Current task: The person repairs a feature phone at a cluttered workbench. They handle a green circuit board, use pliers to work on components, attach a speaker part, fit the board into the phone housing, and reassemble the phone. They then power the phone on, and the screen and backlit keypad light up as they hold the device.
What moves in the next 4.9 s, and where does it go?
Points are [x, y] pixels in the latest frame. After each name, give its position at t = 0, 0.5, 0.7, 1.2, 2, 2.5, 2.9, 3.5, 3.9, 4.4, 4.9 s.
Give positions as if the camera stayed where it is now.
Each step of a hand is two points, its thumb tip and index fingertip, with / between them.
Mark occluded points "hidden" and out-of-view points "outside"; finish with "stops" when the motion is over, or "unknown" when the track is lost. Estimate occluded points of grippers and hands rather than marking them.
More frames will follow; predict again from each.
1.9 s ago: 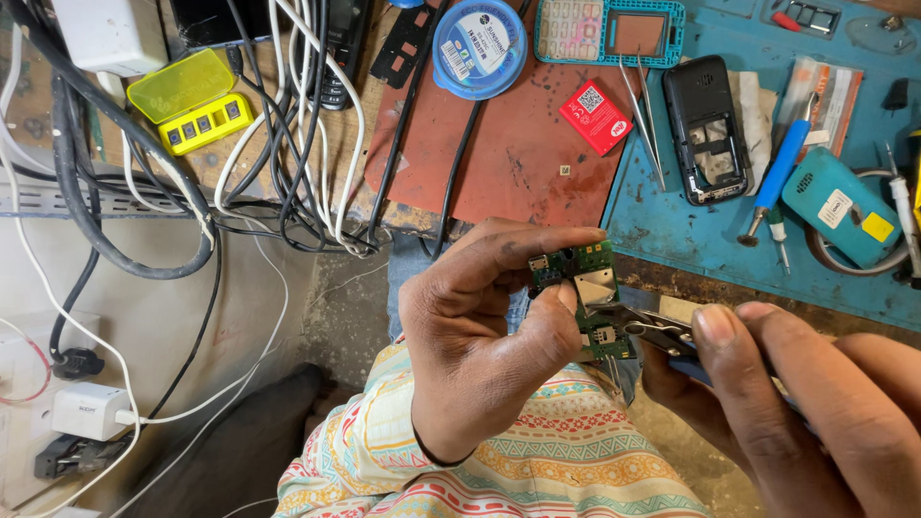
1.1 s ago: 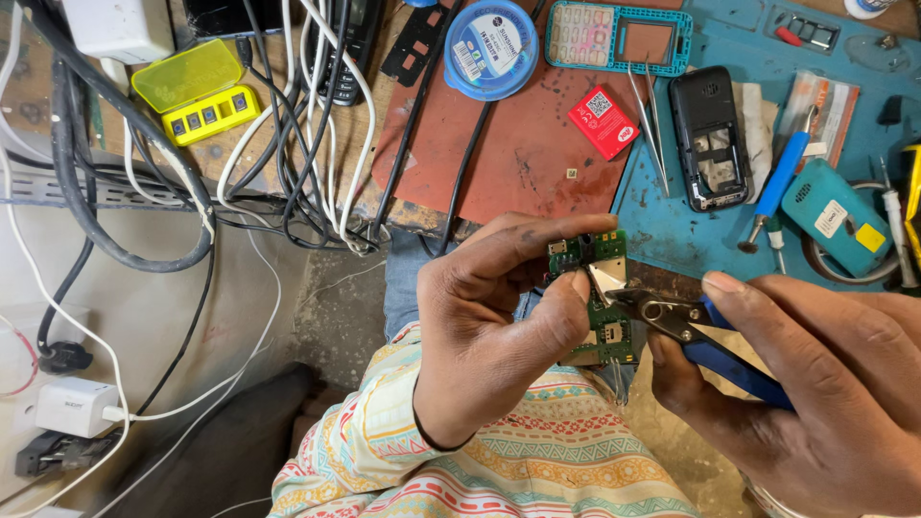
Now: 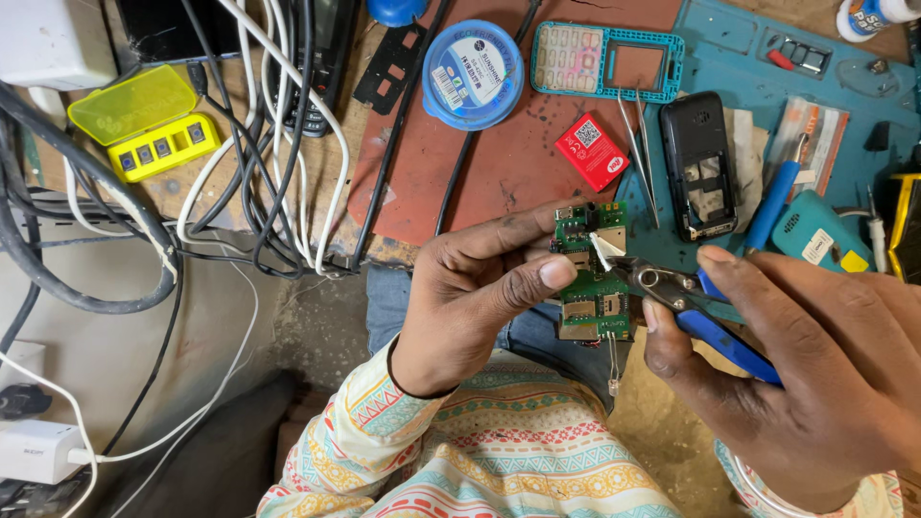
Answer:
green circuit board assembly: [593, 273] [619, 237] [712, 227] [719, 248] [715, 264] [699, 269] [613, 306] [578, 322] [563, 317] [556, 309] [560, 309]
blue-handled cutting pliers: [671, 291] [702, 244] [795, 238] [802, 266] [799, 280] [779, 285] [694, 321] [657, 316] [645, 301] [640, 303] [642, 296]
small metal shield plate: [609, 248] [637, 206] [741, 192] [746, 218] [740, 234] [722, 239] [629, 279] [593, 286] [591, 279] [578, 277] [585, 267]
left hand: [557, 270]/[576, 205] [513, 202]/[546, 169] [521, 194]/[534, 177] [533, 191]/[530, 171] [539, 248]/[525, 180] [471, 268]/[470, 244] [546, 324]/[520, 204] [568, 339]/[574, 267] [558, 332]/[567, 260] [546, 321]/[567, 241] [545, 323]/[566, 236]
right hand: [671, 310]/[719, 254] [698, 271]/[751, 201] [770, 287]/[828, 242] [773, 311]/[842, 257] [775, 324]/[857, 282] [752, 330]/[826, 286] [696, 343]/[744, 289] [658, 335]/[677, 294] [659, 325]/[660, 286] [653, 326]/[663, 288] [656, 318]/[660, 287]

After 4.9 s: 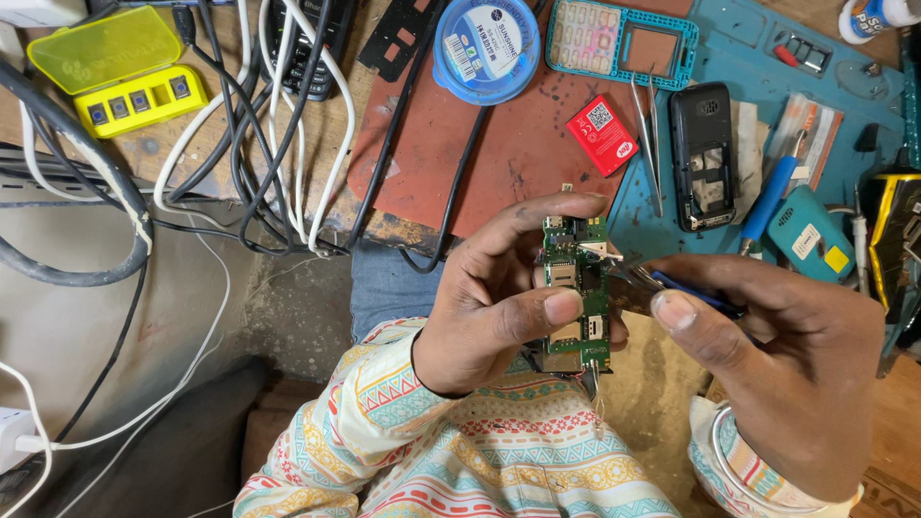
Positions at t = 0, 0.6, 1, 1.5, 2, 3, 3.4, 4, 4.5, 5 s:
green circuit board assembly: [577, 291] [571, 302] [570, 307] [574, 310] [569, 302] [537, 295] [537, 296] [536, 302] [541, 318] [534, 307]
blue-handled cutting pliers: [651, 282] [655, 294] [662, 300] [668, 316] [656, 308] [718, 283] [700, 290] [696, 292] [706, 285] [714, 277]
small metal shield plate: [599, 250] [584, 256] [589, 261] [594, 284] [591, 278] [701, 229] [685, 232] [679, 234] [691, 237] [704, 227]
left hand: [564, 304]/[584, 216] [538, 324]/[568, 218] [536, 321]/[569, 223] [579, 334]/[603, 238] [581, 324]/[601, 251] [557, 307]/[569, 231] [559, 312]/[573, 235] [557, 317]/[572, 238] [559, 338]/[574, 266] [550, 326]/[565, 251]
right hand: [665, 303]/[667, 273] [649, 319]/[674, 267] [640, 322]/[706, 265] [664, 328]/[720, 275] [669, 328]/[712, 281] [758, 304]/[708, 290] [749, 309]/[689, 295] [744, 308]/[678, 299] [742, 309]/[698, 297] [746, 295]/[698, 293]

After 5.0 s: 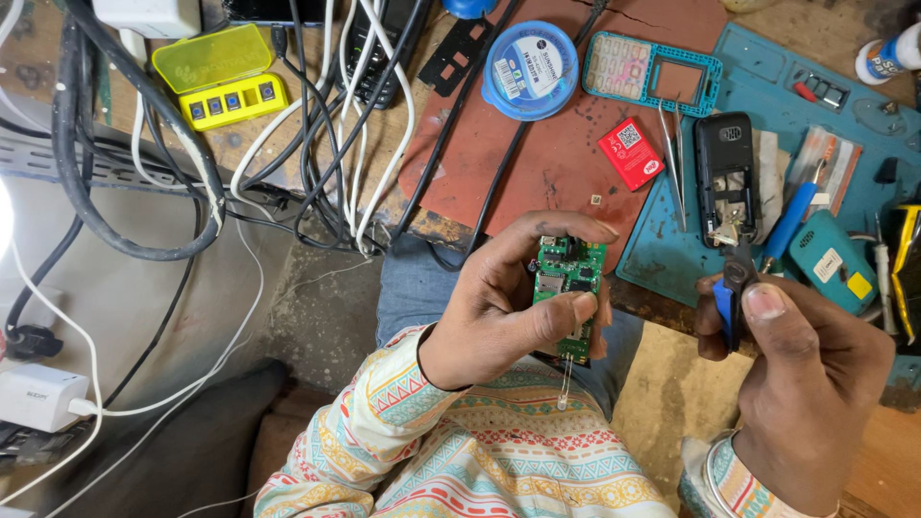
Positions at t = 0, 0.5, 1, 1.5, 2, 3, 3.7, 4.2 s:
green circuit board assembly: [567, 292] [571, 297] [577, 304] [577, 301] [571, 296] [571, 297] [571, 304] [547, 285]
blue-handled cutting pliers: [735, 279] [738, 283] [736, 285] [726, 281] [720, 276] [712, 288] [759, 361] [829, 371]
small metal shield plate: [727, 233] [726, 239] [726, 242] [715, 238] [705, 234] [698, 243] hidden hidden
left hand: [582, 307]/[597, 244] [587, 314]/[602, 248] [591, 322]/[607, 260] [589, 323]/[608, 259] [584, 319]/[605, 257] [587, 317]/[602, 250] [588, 321]/[607, 254] [566, 300]/[579, 228]
right hand: [766, 294]/[720, 297] [770, 299]/[722, 305] [764, 302]/[721, 299] [754, 295]/[713, 293] [745, 294]/[707, 289] [735, 303]/[703, 299] [727, 319]/[781, 334] [779, 352]/[819, 323]

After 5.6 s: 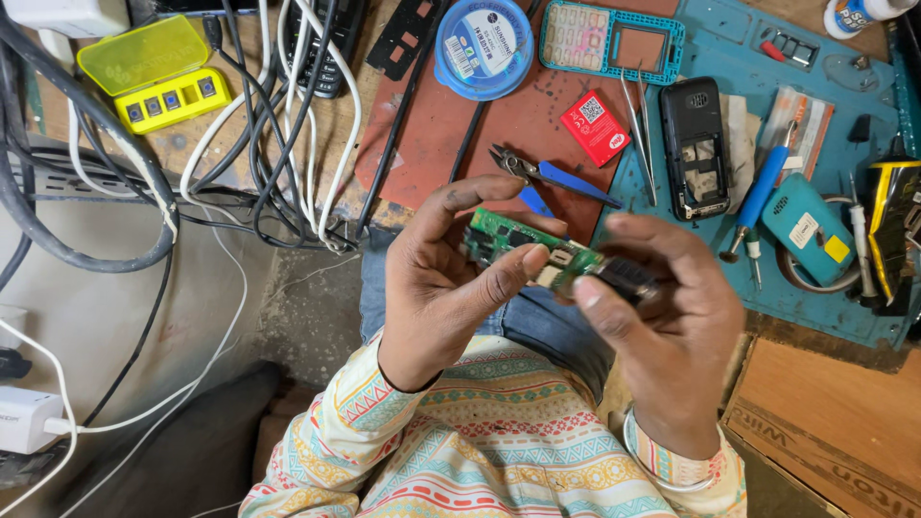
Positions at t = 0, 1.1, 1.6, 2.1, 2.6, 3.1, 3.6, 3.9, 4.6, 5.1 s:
green circuit board assembly: [544, 255] [604, 259] [592, 267] [596, 271] [596, 277] [596, 266] [594, 259] [596, 261] [596, 261] [573, 256]
left hand: [530, 261]/[517, 186] [564, 287]/[590, 246] [516, 228]/[585, 261] [525, 247]/[588, 268] [528, 255]/[590, 276] [556, 308]/[589, 274] [560, 283]/[583, 275] [559, 287]/[583, 282] [551, 283]/[582, 274] [562, 275]/[575, 214]
right hand: [582, 286]/[619, 224] [637, 257]/[743, 188] [631, 261]/[731, 201] [634, 253]/[721, 190] [638, 259]/[717, 191] [639, 253]/[734, 188] [644, 264]/[777, 215] [651, 276]/[793, 230] [652, 268]/[813, 219] [604, 255]/[686, 187]

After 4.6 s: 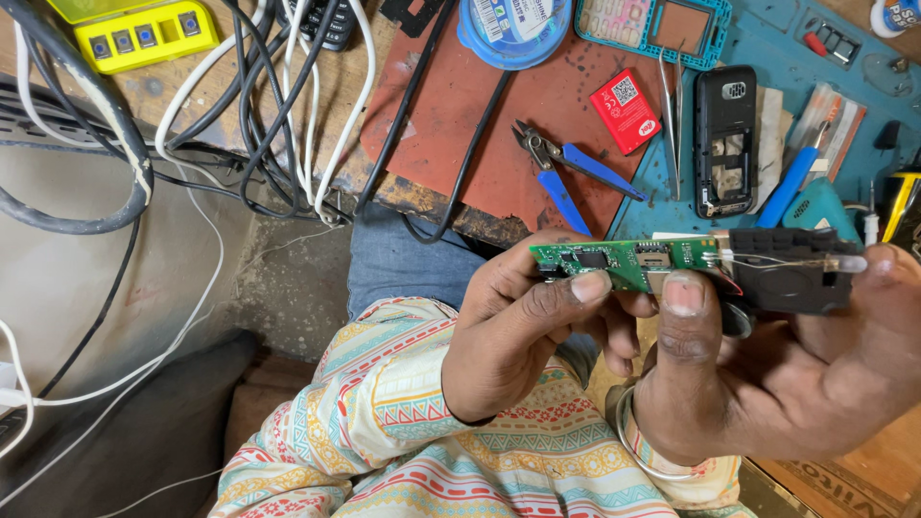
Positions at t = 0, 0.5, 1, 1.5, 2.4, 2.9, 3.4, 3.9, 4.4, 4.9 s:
green circuit board assembly: [630, 260] [602, 252] [599, 250] [600, 254] [790, 321] [801, 361] [799, 370] [800, 351] [799, 350] [767, 342]
teal phone front cover with keypad: [652, 23] [652, 23] [652, 23] [652, 23] [652, 23] [652, 23] [675, 18] [683, 24] stops
stained white cloth: [771, 135] [771, 135] [771, 135] [771, 135] [771, 135] [771, 135] [786, 133] [831, 166] stops
left hand: [579, 281]/[610, 272] [590, 273]/[605, 206] [591, 272]/[600, 200] [582, 272]/[601, 209] [759, 181]/[727, 133] [748, 134]/[744, 54] [762, 136]/[769, 35] [793, 431]/[816, 395] [770, 398]/[791, 372] [744, 387]/[759, 364]
right hand: [693, 273]/[882, 235] [638, 254]/[733, 186] [655, 273]/[712, 233] [690, 259]/[785, 194] [849, 349]/[847, 287] [874, 401]/[822, 320] [868, 410]/[815, 331] [871, 381]/[826, 312] [807, 386]/[797, 304] [786, 371]/[780, 286]

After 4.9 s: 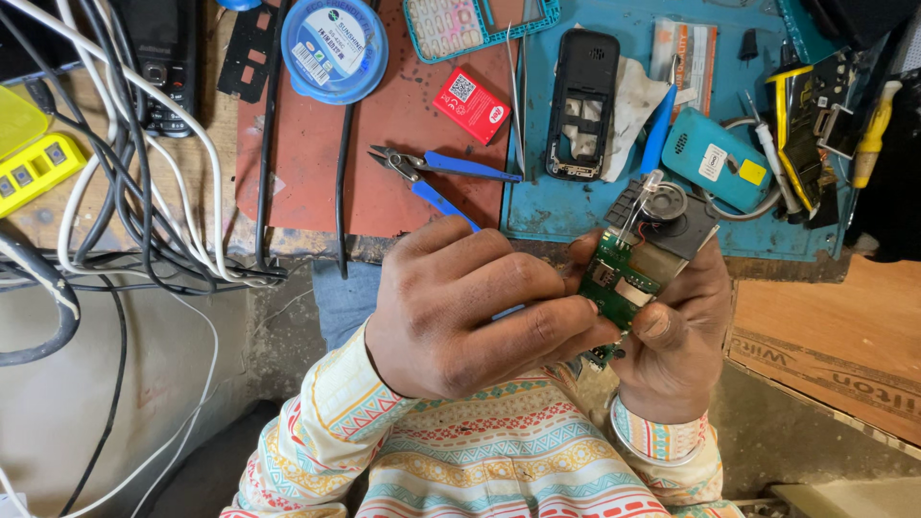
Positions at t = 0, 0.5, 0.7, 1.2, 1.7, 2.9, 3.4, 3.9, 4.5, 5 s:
green circuit board assembly: [622, 288] [609, 285] [630, 297] [685, 292] [681, 294] [669, 285] [639, 242] [625, 169] [530, 162] [508, 170]
black phone housing: [583, 104] [583, 104] [583, 104] [583, 104] hidden [572, 51] [259, 72] [524, 133] [531, 72] [522, 91]
teal phone front cover with keypad: [481, 19] [481, 19] [481, 19] [481, 19] [481, 10] outside [478, 8] stops
left hand: [603, 339]/[588, 315] [597, 342]/[577, 322] [581, 333]/[560, 285] [614, 88]/[581, 50] [615, 89]/[587, 46] [546, 17]/outside [176, 49]/[240, 12] [465, 109]/[516, 51] [433, 76]/[508, 14] [465, 176]/[495, 38]
right hand: [652, 311]/[645, 228] [632, 331]/[624, 239] [674, 315]/[653, 237] [740, 314]/[729, 239] [737, 312]/[727, 233] [718, 307]/[708, 227] [658, 247]/[663, 164] [647, 170]/[738, 62] [585, 158]/[595, 70] [546, 167]/[562, 44]

